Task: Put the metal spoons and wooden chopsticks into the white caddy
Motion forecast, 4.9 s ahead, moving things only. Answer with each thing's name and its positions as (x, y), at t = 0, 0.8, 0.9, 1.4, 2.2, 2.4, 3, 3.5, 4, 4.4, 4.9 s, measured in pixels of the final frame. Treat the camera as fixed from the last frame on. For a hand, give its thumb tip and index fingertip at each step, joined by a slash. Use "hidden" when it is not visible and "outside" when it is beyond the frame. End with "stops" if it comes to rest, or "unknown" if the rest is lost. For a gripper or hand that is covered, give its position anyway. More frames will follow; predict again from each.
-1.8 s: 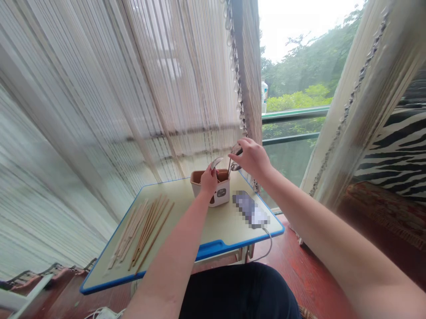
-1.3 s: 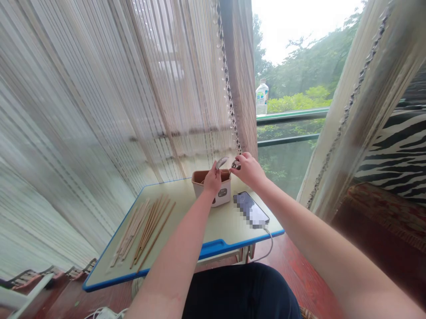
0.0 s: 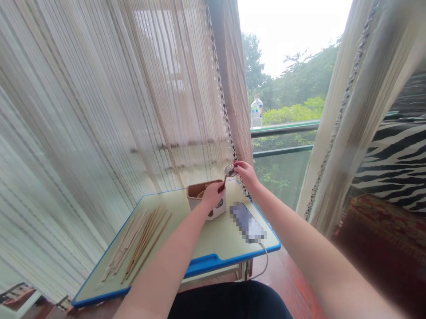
solid metal spoon: (227, 174) (222, 182) stops
wooden chopstick: (152, 246) (149, 249) (148, 249) (146, 251) (177, 244) (175, 242) (167, 227) (168, 209) (178, 184) (207, 151) (219, 163)
left hand: (223, 190)/(227, 185) (198, 195)/(196, 190) (178, 205)/(176, 201) (138, 225)/(141, 220) (140, 233)/(142, 231) (140, 233)/(142, 230) (135, 230)/(138, 228) (164, 231)/(166, 229) (182, 198)/(186, 196) (210, 167)/(212, 165) (220, 174)/(221, 173)
right hand: (235, 168)/(233, 165) (217, 200)/(217, 191) (201, 215)/(198, 207) (162, 234)/(153, 232) (173, 230)/(176, 230) (172, 226)/(175, 229) (171, 212)/(171, 213) (167, 209)/(168, 209) (181, 184)/(179, 183) (209, 152)/(207, 152) (220, 160)/(220, 162)

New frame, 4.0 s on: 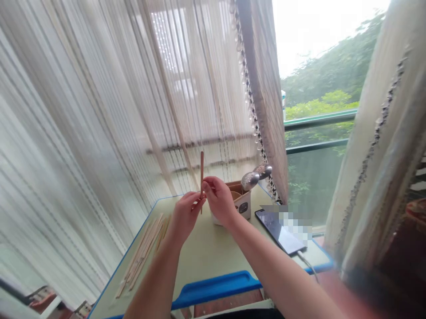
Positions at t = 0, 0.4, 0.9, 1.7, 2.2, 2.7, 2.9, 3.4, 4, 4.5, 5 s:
perforated metal spoon: (262, 173) (262, 173) (262, 173) (262, 173) (262, 173) (265, 175) (263, 174) (265, 177) (268, 182) stops
solid metal spoon: (249, 182) (249, 182) (249, 182) (249, 182) (249, 182) (255, 177) (257, 175) (261, 179) (265, 183) (264, 184) hidden
wooden chopstick: (202, 183) (231, 144) (243, 160) (243, 163) (247, 168) (251, 174) stops
left hand: (205, 199)/(208, 197) (235, 163)/(236, 161) (244, 173)/(244, 172) (244, 180)/(246, 179) (237, 179)/(240, 174) (252, 186)/(249, 187) (256, 183)/(254, 180) (261, 191)/(260, 190) (258, 193)/(260, 194) (258, 196)/(258, 194) (244, 190)/(241, 180)
right hand: (205, 182)/(202, 181) (235, 145)/(232, 146) (246, 155)/(244, 158) (243, 150)/(244, 152) unknown

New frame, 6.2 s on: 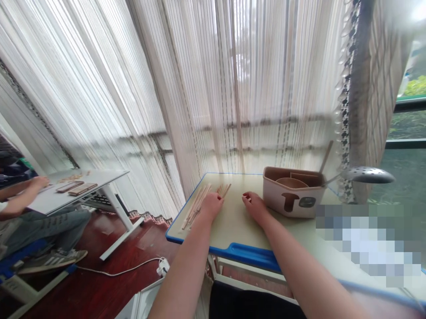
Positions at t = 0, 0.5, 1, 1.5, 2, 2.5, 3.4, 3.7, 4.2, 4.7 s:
wooden chopstick: (218, 205) (220, 202) (227, 219) (233, 224) (252, 189) (322, 139) (341, 138) (337, 144) (320, 155) (326, 164)
left hand: (225, 199)/(223, 201) (224, 191)/(225, 193) (235, 208)/(234, 208) (239, 209)/(240, 209) (254, 192)/(253, 193) (316, 155)/(312, 154) (337, 147)/(337, 147) (333, 154)/(333, 153) (317, 163)/(317, 163) (318, 174)/(314, 178)
right hand: (244, 196)/(243, 196) (242, 194)/(241, 198) (243, 194)/(240, 198) (243, 193)/(241, 194) (262, 161)/(258, 167) (335, 115)/(329, 122) (355, 110)/(353, 122) (352, 119)/(353, 131) (325, 135)/(325, 137) (330, 143)/(318, 144)

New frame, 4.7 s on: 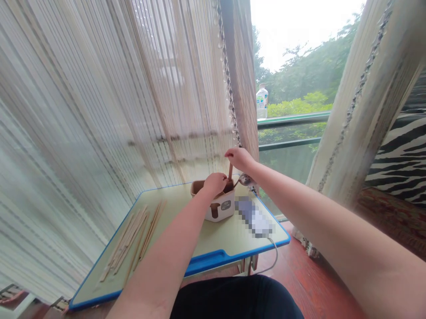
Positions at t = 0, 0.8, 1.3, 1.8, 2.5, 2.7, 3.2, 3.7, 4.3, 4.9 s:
wooden chopstick: hidden hidden (153, 231) (162, 231) (145, 219) (143, 219) (172, 206) (169, 206) (161, 211) (196, 199)
left hand: (228, 179)/(228, 181) (142, 213)/(144, 211) (126, 234)/(136, 231) (145, 236)/(149, 242) (137, 234)/(143, 231) (138, 233)/(143, 233) (132, 222)/(135, 224) (151, 219)/(149, 212) (156, 204)/(158, 201) (193, 191)/(195, 186)
right hand: (230, 156)/(225, 156) (177, 230)/(165, 219) (151, 240)/(151, 235) (164, 235)/(166, 235) (165, 229)/(163, 228) (166, 228)/(164, 227) (181, 223)/(182, 221) (180, 224)/(180, 222) (177, 225)/(176, 224) (203, 228)/(201, 225)

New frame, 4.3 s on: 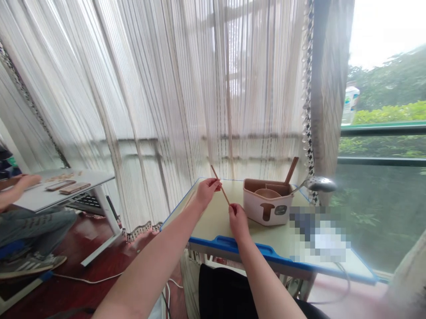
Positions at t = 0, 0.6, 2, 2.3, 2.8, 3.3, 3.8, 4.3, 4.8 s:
wooden chopstick: (222, 189) (258, 181) (284, 146) (279, 149) (282, 156) (288, 162) (293, 169) stops
left hand: (221, 181)/(222, 180) (262, 172)/(262, 170) (293, 145)/(290, 142) (287, 148)/(286, 144) (284, 154)/(283, 153) (287, 167)/(288, 166) (288, 174)/(291, 174) (290, 177)/(291, 178) (284, 161)/(282, 160)
right hand: (232, 205)/(230, 205) (262, 210)/(259, 208) (291, 160)/(288, 163) (289, 160)/(286, 163) (287, 167)/(286, 167) (300, 133)/(297, 128) (305, 153)/(298, 152) (299, 154)/(293, 155) (301, 155)/(296, 154)

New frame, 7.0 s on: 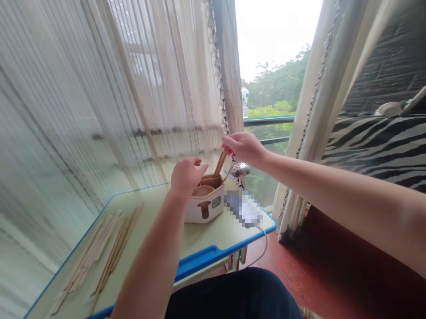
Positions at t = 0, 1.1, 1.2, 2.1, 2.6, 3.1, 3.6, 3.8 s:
wooden chopstick: hidden (133, 239) (138, 237) (103, 238) (82, 256) (114, 222) (184, 164) (206, 135)
left hand: (205, 165)/(201, 163) (87, 248)/(100, 246) (87, 248)/(99, 248) (66, 257)/(76, 245) (57, 253)/(63, 247) (100, 202)/(102, 202) (183, 142)/(181, 143) (208, 118)/(203, 119)
right hand: (223, 138)/(223, 150) (129, 251)/(136, 248) (134, 249)/(140, 246) (128, 252)/(130, 254) (121, 268)/(121, 270) (129, 244)/(130, 246) (188, 187)/(189, 192) (205, 158)/(206, 163)

